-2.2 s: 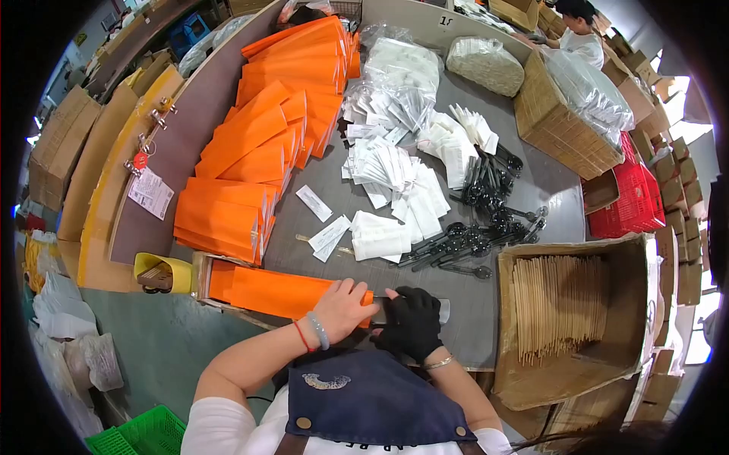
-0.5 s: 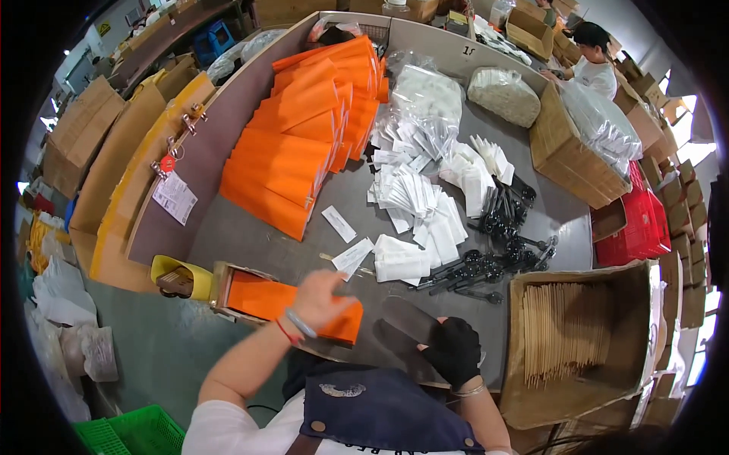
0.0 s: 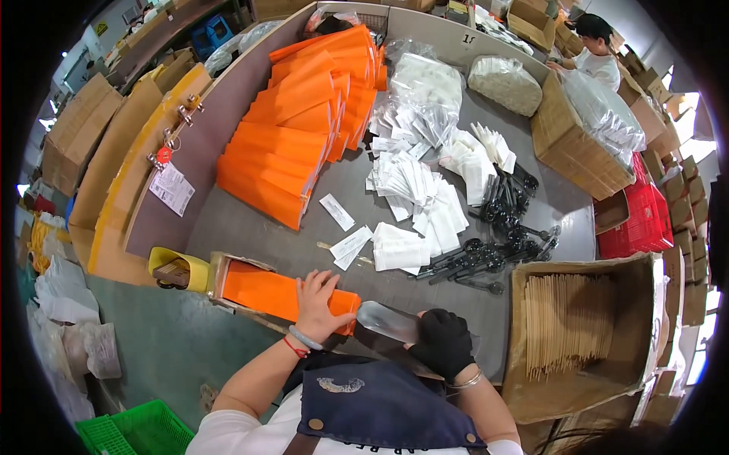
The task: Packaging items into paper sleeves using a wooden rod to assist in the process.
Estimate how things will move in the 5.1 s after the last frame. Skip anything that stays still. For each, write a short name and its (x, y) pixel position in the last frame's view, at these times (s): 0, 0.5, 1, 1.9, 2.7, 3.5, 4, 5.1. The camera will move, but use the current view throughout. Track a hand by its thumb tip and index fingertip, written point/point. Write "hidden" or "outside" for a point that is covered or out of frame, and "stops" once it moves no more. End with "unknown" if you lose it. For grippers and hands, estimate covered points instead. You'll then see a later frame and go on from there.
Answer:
metal scoop guide: (396, 324) (399, 324) (421, 329) (421, 329) (421, 329) (421, 329) (430, 326) (390, 323)
orange paper sleeve: (290, 297) (298, 292) (292, 299) (292, 299) (292, 299) (305, 303) (310, 304) (249, 224)
pair of wooden chopsticks: hidden hidden hidden (482, 275) (381, 321) (384, 327) hidden hidden
folded white napkin: hidden hidden (395, 258) (393, 255) (387, 330) hidden hidden hidden
black plastic spoon: hidden hidden hidden hidden (403, 319) (387, 316) hidden hidden
left hand: (353, 316)/(337, 280) (355, 314)/(344, 277) (336, 252)/(335, 251) (374, 273)/(384, 253) (369, 348)/(383, 331) (366, 341)/(381, 306) (370, 325)/(385, 316) (356, 289)/(340, 263)
right hand: (410, 347)/(422, 318) (366, 338)/(374, 309) (519, 337)/(527, 336) (488, 306)/(495, 298) (417, 328)/(417, 320) (400, 337)/(404, 325) (397, 336)/(409, 312) (416, 323)/(429, 303)

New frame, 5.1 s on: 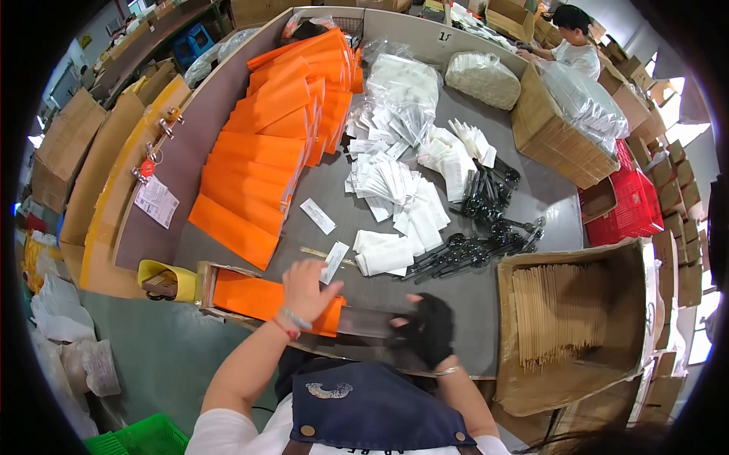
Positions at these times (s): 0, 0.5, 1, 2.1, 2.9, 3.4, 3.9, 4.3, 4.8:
metal scoop guide: (374, 323) (394, 324) (394, 324) (394, 324) (394, 324) (394, 324) (394, 324) (394, 324) (404, 316)
orange paper sleeve: (277, 303) (277, 303) (277, 303) (277, 303) (279, 303) (280, 303) (289, 307) (293, 307) (265, 253)
pair of wooden chopsticks: hidden hidden (454, 258) (371, 306) (378, 327) (376, 328) (369, 329) hidden hidden
folded white napkin: hidden (386, 257) (381, 261) (368, 322) (368, 317) (366, 317) hidden hidden hidden
left hand: (342, 292)/(324, 267) (367, 270)/(359, 262) (361, 275)/(362, 266) (346, 346)/(360, 324) (332, 338)/(347, 314) (337, 339)/(349, 317) (353, 342)/(369, 315) (360, 335)/(375, 310) (310, 282)/(317, 273)
right hand: (403, 322)/(415, 302) (518, 340)/(524, 338) (470, 292)/(474, 282) (396, 326)/(399, 314) (417, 337)/(407, 323) (411, 338)/(403, 323) (383, 339)/(380, 321) (376, 338)/(381, 329) (411, 339)/(426, 312)

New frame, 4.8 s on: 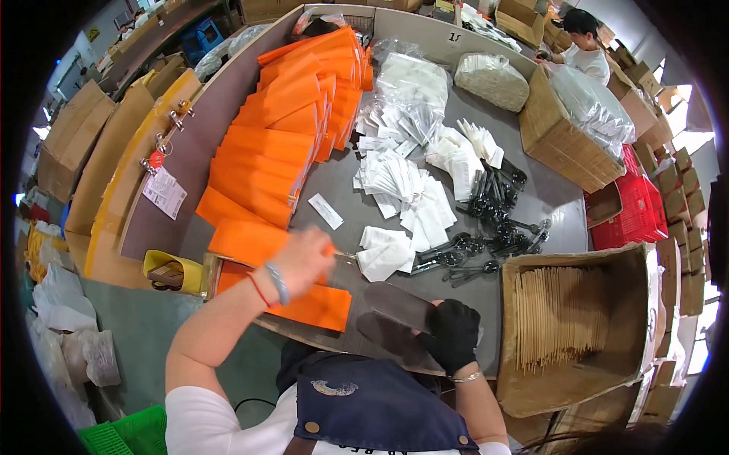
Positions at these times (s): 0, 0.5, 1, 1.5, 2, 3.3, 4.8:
metal scoop guide: (408, 309) (384, 317) (393, 313) (393, 313) (393, 313) (393, 313) (389, 318)
orange paper sleeve: (270, 247) (237, 222) (237, 222) (237, 222) (237, 222) (237, 222) hidden
orange paper sleeve: (287, 298) (281, 297) (280, 297) (280, 297) (280, 297) (291, 298) (236, 225)
pair of wooden chopsticks: hidden hidden hidden hidden (467, 250) (374, 319) hidden
folded white napkin: hidden hidden hidden (385, 261) (388, 266) (371, 314) hidden
left hand: (314, 276)/(322, 267) (343, 313)/(319, 275) (327, 230)/(327, 206) (361, 261)/(360, 251) (375, 282)/(369, 265) (351, 332)/(360, 297) (343, 311)/(322, 272)
right hand: (414, 335)/(428, 308) (400, 344)/(414, 314) (469, 312)/(484, 301) (523, 341)/(529, 339) (478, 282)/(481, 270) (390, 326)/(387, 316) (360, 334)/(370, 305)

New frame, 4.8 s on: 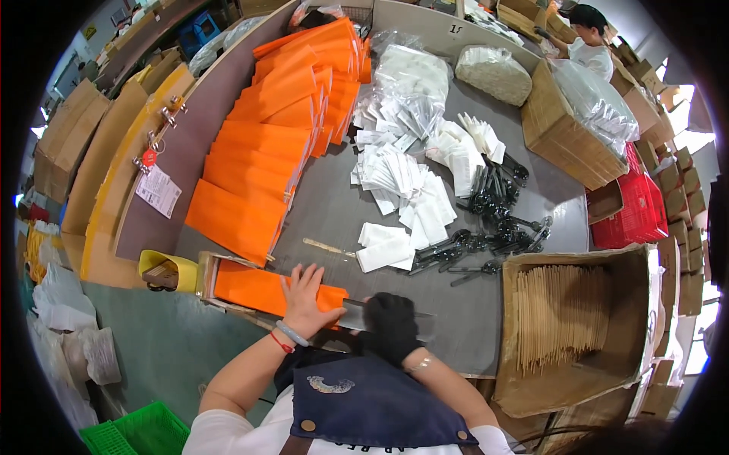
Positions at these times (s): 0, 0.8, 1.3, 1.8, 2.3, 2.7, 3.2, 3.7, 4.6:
pair of wooden chopsticks: hidden hidden hidden hidden hidden (544, 317) (466, 230) (429, 266) (384, 304)
bunch of white sachets: (388, 171) (382, 174) (343, 207) stops
folded white napkin: hidden hidden hidden hidden hidden (410, 234) (417, 237) (374, 316) (366, 315)
small white sachet: hidden hidden hidden (378, 195) (413, 207) hidden hidden hidden hidden
black plastic spoon: hidden hidden hidden hidden hidden hidden hidden (429, 288) (373, 302)
left hand: (341, 310)/(320, 270) (386, 192)/(404, 179) (364, 236)/(359, 213) (369, 208)/(367, 199) (409, 227)/(408, 221) (395, 253)/(399, 240) (399, 252)/(406, 233) (354, 322)/(368, 305) (341, 337)/(353, 311)
right hand: (358, 334)/(368, 304) (436, 310)/(450, 294) (521, 335)/(533, 331) (522, 340)/(525, 338) (517, 341)/(523, 341) (529, 342)/(531, 341) (471, 259)/(474, 250) (454, 281)/(455, 268) (409, 319)/(409, 302)

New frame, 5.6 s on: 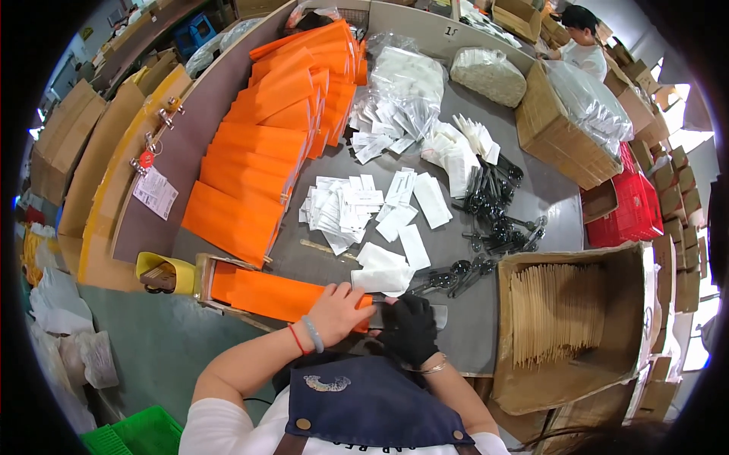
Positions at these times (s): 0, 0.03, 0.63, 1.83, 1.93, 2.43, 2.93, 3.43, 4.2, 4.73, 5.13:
metal scoop guide: (410, 315) (410, 313) (391, 312) (385, 315) stops
orange paper sleeve: (298, 299) (299, 298) (230, 207) stops
pair of wooden chopsticks: hidden hidden hidden hidden hidden (554, 336) (452, 270) (387, 278) (435, 262) (440, 280) (439, 284)
small white sachet: hidden hidden hidden hidden hidden (335, 194) (355, 264) (355, 263) (354, 260) (363, 265) (364, 264)
left hand: (358, 320)/(370, 300) (357, 322)/(369, 305) (340, 308)/(318, 271) (348, 207)/(340, 194) (346, 206)/(339, 194) (331, 204)/(326, 197) (345, 266)/(344, 259) (350, 282)/(349, 267) (355, 272)/(354, 257) stops
right hand: (374, 330)/(385, 306) (377, 332)/(389, 305) (400, 331)/(418, 311) (506, 333)/(511, 335) (507, 334)/(513, 332) (527, 342)/(530, 339) (467, 300)/(471, 294) (427, 288)/(426, 280) (455, 279)/(456, 271) (449, 303)/(453, 293) (447, 303)/(452, 297)

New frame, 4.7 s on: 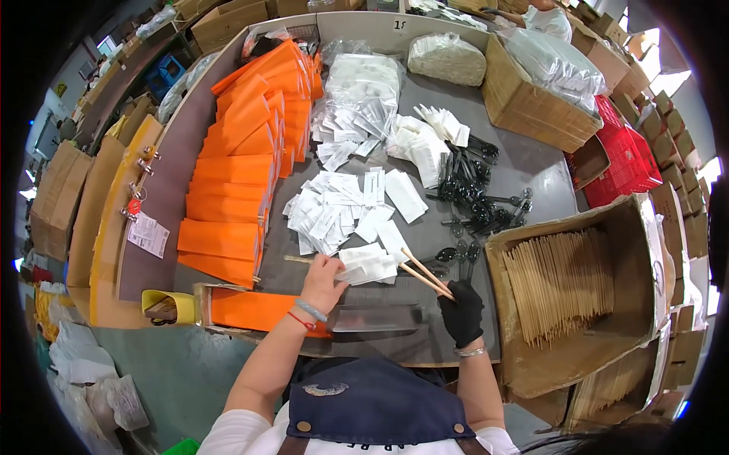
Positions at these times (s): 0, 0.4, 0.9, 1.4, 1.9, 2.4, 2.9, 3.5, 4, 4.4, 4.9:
metal scoop guide: (376, 318) (376, 318) (376, 318) (376, 318) (376, 318) (376, 318) (376, 318) (376, 318) (376, 318) (376, 318) (400, 314)
orange paper sleeve: (270, 312) (270, 312) (270, 312) (270, 312) (271, 312) (273, 312) (275, 310) (275, 311) (277, 311) (284, 312) (293, 311)
pair of wooden chopsticks: (427, 275) (427, 279) (425, 278) (350, 317) (371, 314) (381, 321) (398, 311) (379, 323) (380, 317) (366, 321) hidden
folded white napkin: (366, 268) (367, 270) (375, 298) (362, 324) (351, 316) (351, 316) (351, 316) (351, 316) (353, 313) hidden hidden
black plastic spoon: hidden hidden hidden (363, 311) (365, 310) (376, 312) (378, 311) (377, 310) (375, 310) hidden hidden
left hand: (346, 283)/(342, 270) (344, 283)/(338, 268) (358, 307)/(350, 295) (347, 350)/(358, 331) (330, 346)/(335, 318) (329, 341)/(328, 304) (335, 339)/(336, 300) (336, 339)/(344, 312) (337, 338)/(346, 312) (352, 335)/(361, 309) (360, 331)/(376, 308)
right hand: (441, 297)/(443, 287) (439, 297)/(443, 291) (434, 295)/(439, 292) (384, 319)/(386, 311) (410, 322)/(402, 307) (417, 325)/(411, 316) (422, 331)/(423, 297) (418, 325)/(410, 311) (410, 322)/(405, 302) (385, 329)/(376, 312) (378, 330)/(387, 308)

